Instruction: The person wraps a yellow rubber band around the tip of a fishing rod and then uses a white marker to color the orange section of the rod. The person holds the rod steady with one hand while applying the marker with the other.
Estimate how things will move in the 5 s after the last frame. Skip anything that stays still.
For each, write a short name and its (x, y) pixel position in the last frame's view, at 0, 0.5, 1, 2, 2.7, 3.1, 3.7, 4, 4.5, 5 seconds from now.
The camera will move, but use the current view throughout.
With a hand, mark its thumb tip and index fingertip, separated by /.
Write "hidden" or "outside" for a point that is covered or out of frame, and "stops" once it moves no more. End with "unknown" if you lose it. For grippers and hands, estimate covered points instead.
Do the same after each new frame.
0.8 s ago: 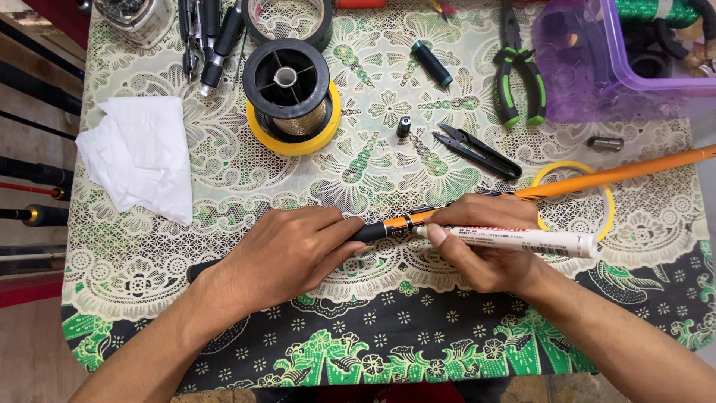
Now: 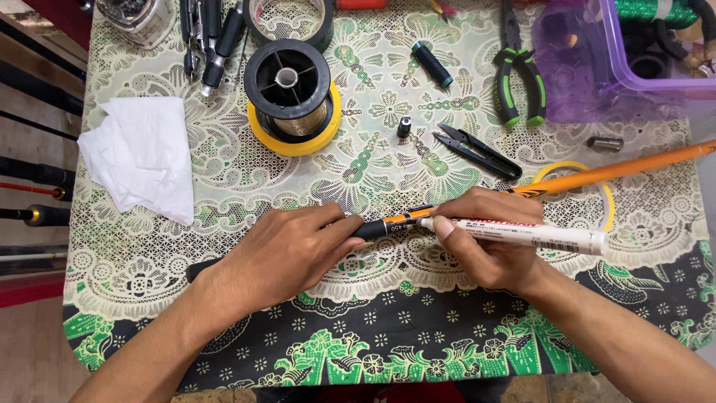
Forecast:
left hand: (356, 240)/(363, 224) (357, 240)/(362, 226) (355, 245)/(365, 230) (356, 245)/(366, 230) (358, 256)/(365, 230) stops

